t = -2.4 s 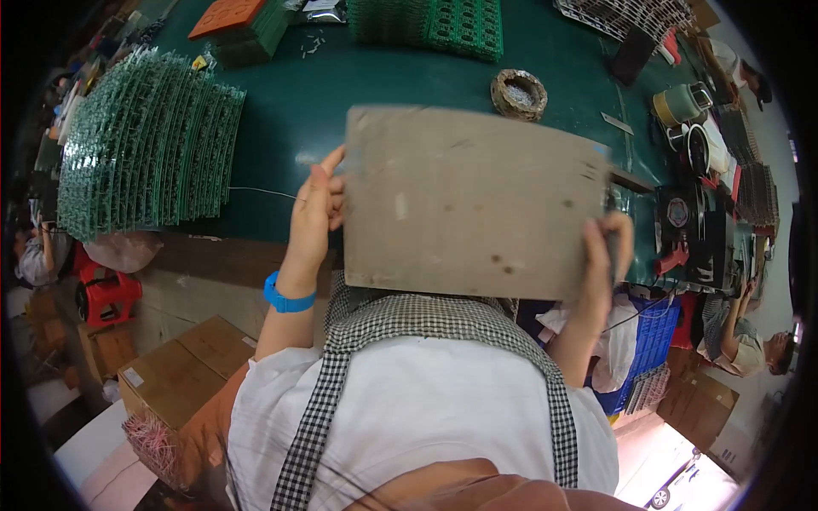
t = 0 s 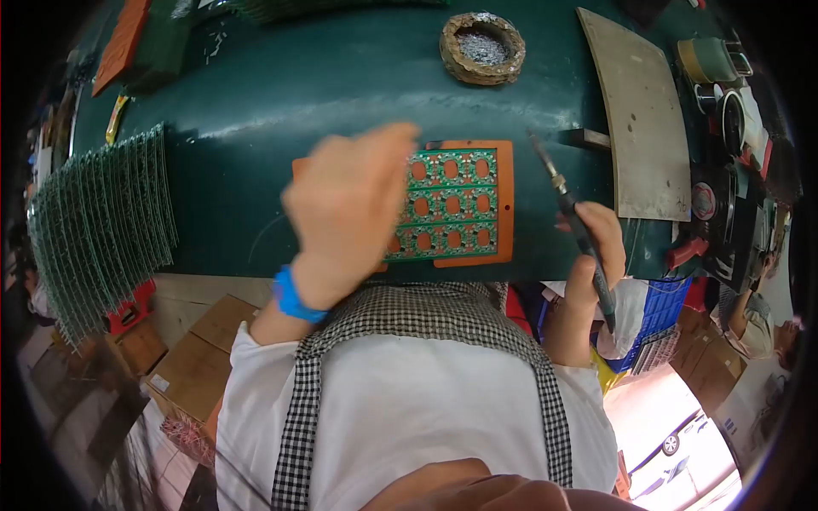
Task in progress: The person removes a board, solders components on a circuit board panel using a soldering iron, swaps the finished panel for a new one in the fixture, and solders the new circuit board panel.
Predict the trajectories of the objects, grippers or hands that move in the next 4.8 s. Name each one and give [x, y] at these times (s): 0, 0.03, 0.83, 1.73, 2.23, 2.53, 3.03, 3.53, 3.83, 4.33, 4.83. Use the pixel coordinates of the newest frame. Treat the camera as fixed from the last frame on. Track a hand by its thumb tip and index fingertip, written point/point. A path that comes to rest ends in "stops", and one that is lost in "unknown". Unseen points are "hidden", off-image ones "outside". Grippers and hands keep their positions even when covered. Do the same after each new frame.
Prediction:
soldering iron: [582, 236] [578, 235] [560, 241] [560, 276] [550, 277] [556, 300] [548, 304] [538, 309] [536, 307] [541, 281] [546, 251]
thin solder wire: [266, 230] [274, 229] [355, 243] [362, 242] [368, 246] hidden hidden hidden hidden [363, 251] hidden
left hand: [359, 159]/[362, 141] [421, 171]/[424, 157] [466, 187]/[476, 167] [468, 215]/[479, 200] [469, 219]/[486, 202] [465, 248]/[472, 233] [467, 250]/[479, 234] [451, 251]/[458, 245] [452, 252]/[460, 243] [454, 222]/[456, 214] [452, 191]/[453, 181]
right hand: [586, 273]/[583, 207] [569, 265]/[577, 206] [543, 221]/[548, 212] [553, 258]/[555, 248] [541, 260]/[541, 251] [552, 283]/[551, 274] [540, 286]/[541, 277] [528, 293]/[530, 284] [528, 291]/[528, 280] [531, 262]/[533, 251] [538, 236]/[539, 224]

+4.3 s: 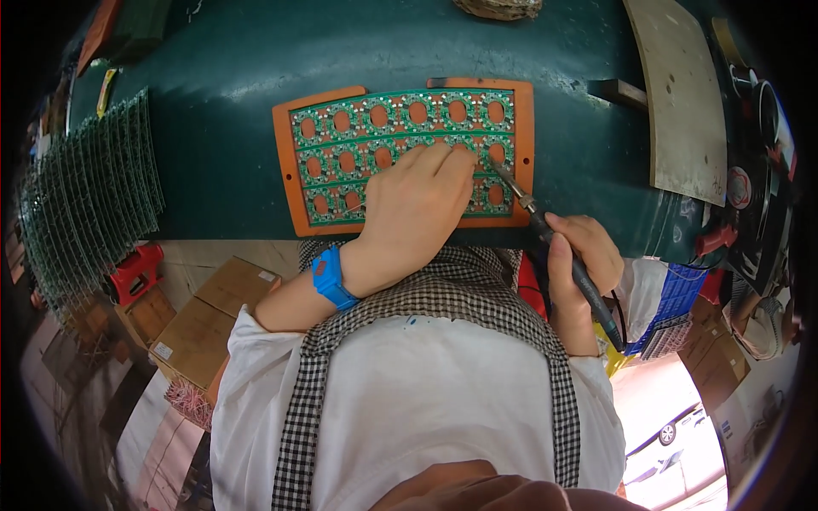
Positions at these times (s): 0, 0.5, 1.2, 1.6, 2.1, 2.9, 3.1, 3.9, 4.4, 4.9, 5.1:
soldering iron: [562, 253] [570, 218] [568, 217] [551, 204] [547, 245] [545, 278] [541, 280] [541, 273] [533, 253] [542, 213] [538, 213]
left hand: [462, 176]/[464, 166] [459, 139]/[461, 128] [444, 124]/[441, 115] [453, 129]/[455, 117] [456, 170]/[453, 161] [448, 201]/[457, 190] [449, 200]/[459, 190] [423, 192]/[428, 183] [433, 172]/[438, 162] [430, 130]/[431, 115] [431, 135]/[437, 120]
right hand: [551, 229]/[555, 216] [562, 199]/[564, 184] [552, 191]/[554, 178] [537, 182]/[539, 170] [536, 220]/[537, 211] [538, 254]/[537, 246] [534, 255]/[533, 247] [536, 253]/[534, 244] [520, 227]/[520, 216] [525, 184]/[524, 170] [522, 187]/[521, 173]

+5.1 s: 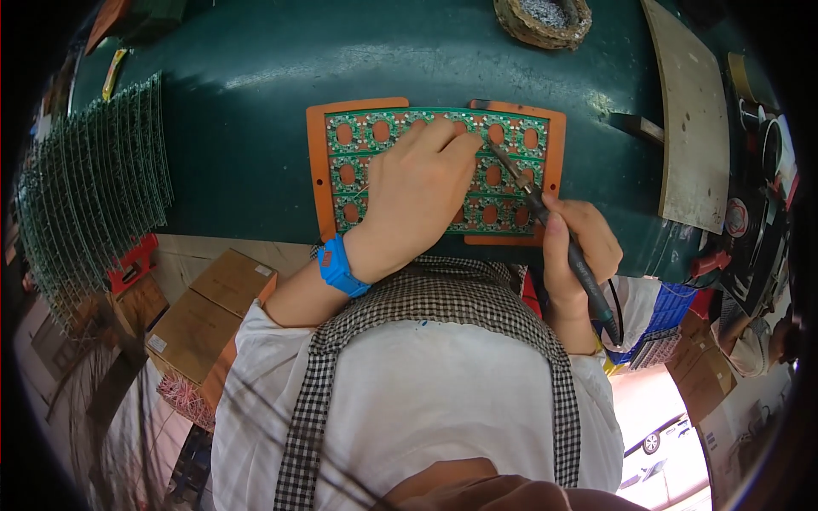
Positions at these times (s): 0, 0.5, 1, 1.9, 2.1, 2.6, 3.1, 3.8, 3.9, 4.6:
soldering iron: [560, 238] [547, 235] [539, 272] [516, 304] [521, 300] [523, 270] [527, 236] [516, 229] [516, 229] [513, 273]
left hand: [466, 154]/[474, 140] [454, 147]/[452, 138] [450, 191]/[453, 182] [433, 223]/[434, 217] [428, 218]/[431, 216] [435, 190]/[438, 182] [435, 153]/[434, 146] [419, 145]/[416, 136] [421, 148]/[417, 137] [414, 171]/[417, 161]
right hand: [547, 212]/[548, 199] [535, 205]/[536, 193] [532, 248]/[531, 239] [507, 278]/[508, 273] [512, 280]/[511, 273] [514, 248]/[512, 237] [516, 212]/[516, 197] [501, 195]/[502, 188] [501, 198]/[500, 191] [499, 242]/[499, 234]

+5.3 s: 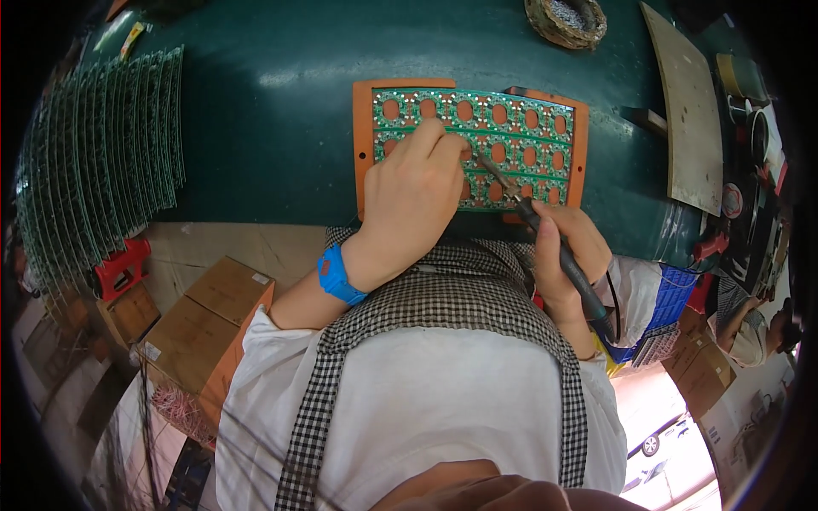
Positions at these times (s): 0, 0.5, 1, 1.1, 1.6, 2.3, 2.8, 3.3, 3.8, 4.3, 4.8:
soldering iron: [552, 243] [543, 272] [549, 276] [541, 269] [531, 279] [536, 248] [542, 210] [533, 203] [531, 237] [522, 268] [506, 281]
left hand: [452, 164]/[455, 156] [452, 194]/[458, 185] [451, 192]/[457, 183] [452, 192]/[458, 183] [437, 200]/[435, 194] [435, 163]/[439, 151] [432, 130]/[435, 116] [423, 120]/[419, 112] [421, 150]/[420, 140] [423, 186]/[417, 180] [410, 201]/[404, 193]
right hand: [538, 220]/[538, 207] [532, 246]/[531, 239] [536, 247]/[535, 236] [531, 247]/[530, 235] [520, 253]/[519, 244] [520, 217]/[519, 206] [530, 183]/[528, 169] [521, 173]/[520, 160] [517, 201]/[517, 194] [517, 236]/[517, 231] [497, 256]/[497, 250]

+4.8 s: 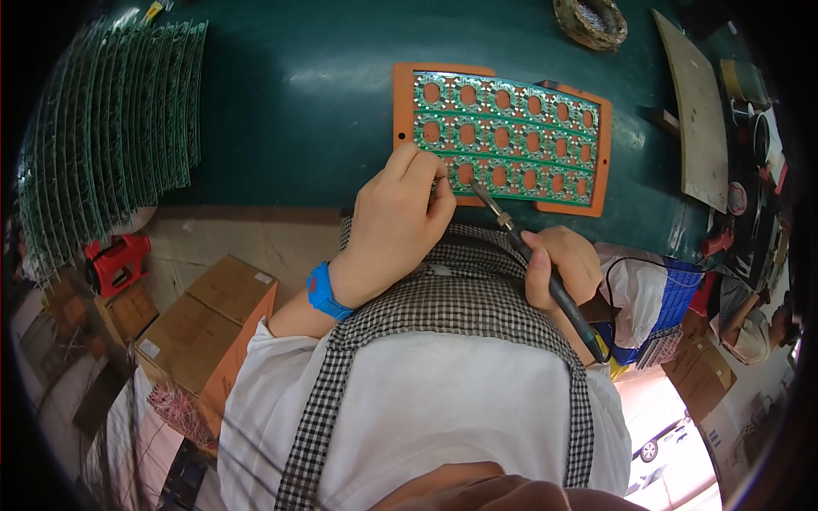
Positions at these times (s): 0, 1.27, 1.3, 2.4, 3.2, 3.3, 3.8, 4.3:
soldering iron: [541, 268] [546, 239] [546, 234] [546, 193] [523, 181] [535, 198] [515, 222] [517, 215]
left hand: [443, 188]/[439, 179] [432, 152]/[430, 143] [434, 152]/[432, 143] [441, 116]/[439, 106] [430, 104]/[425, 101] [424, 116]/[420, 112] [428, 137]/[424, 134] [425, 135]/[422, 131]
right hand: [532, 243]/[531, 237] [541, 216]/[539, 207] [538, 209]/[536, 200] [533, 163]/[532, 153] [508, 154]/[508, 146] [520, 169]/[521, 163] [506, 195]/[506, 186] [507, 188]/[504, 179]

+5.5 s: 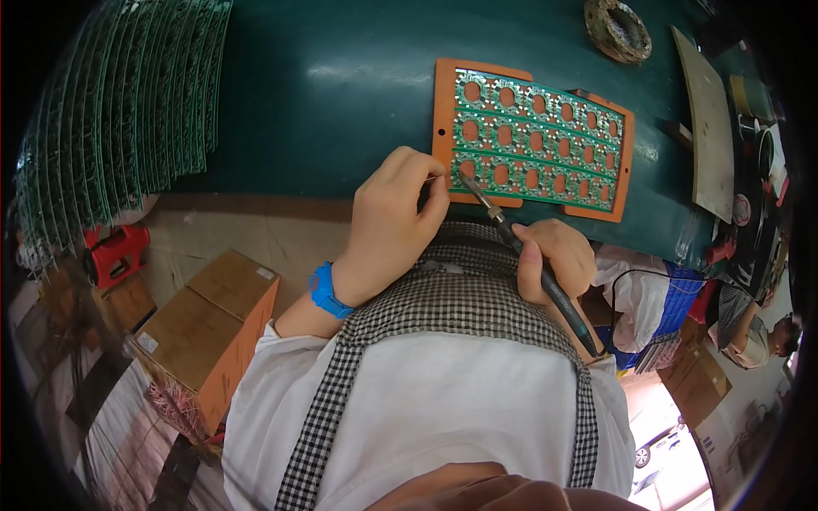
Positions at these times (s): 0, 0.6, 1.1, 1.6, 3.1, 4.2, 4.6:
soldering iron: [532, 261] [532, 261] [539, 228] [550, 227] outside [738, 137] [673, 172]
green circuit board panel: [547, 144] [547, 144] [547, 144] [547, 144] [548, 146] hidden [61, 125]
green circuit board panel: hidden hidden hidden hidden outside [602, 107] [559, 121]
left hand: [438, 184]/[435, 176] [442, 187]/[442, 180] [445, 147]/[440, 141] [444, 140]/[443, 131] [467, 128]/[454, 131] unknown
right hand: [525, 237]/[526, 235] [523, 238]/[523, 235] [529, 203]/[529, 195] [538, 197]/[538, 189] outside [701, 150]/[713, 153] [642, 196]/[644, 191]

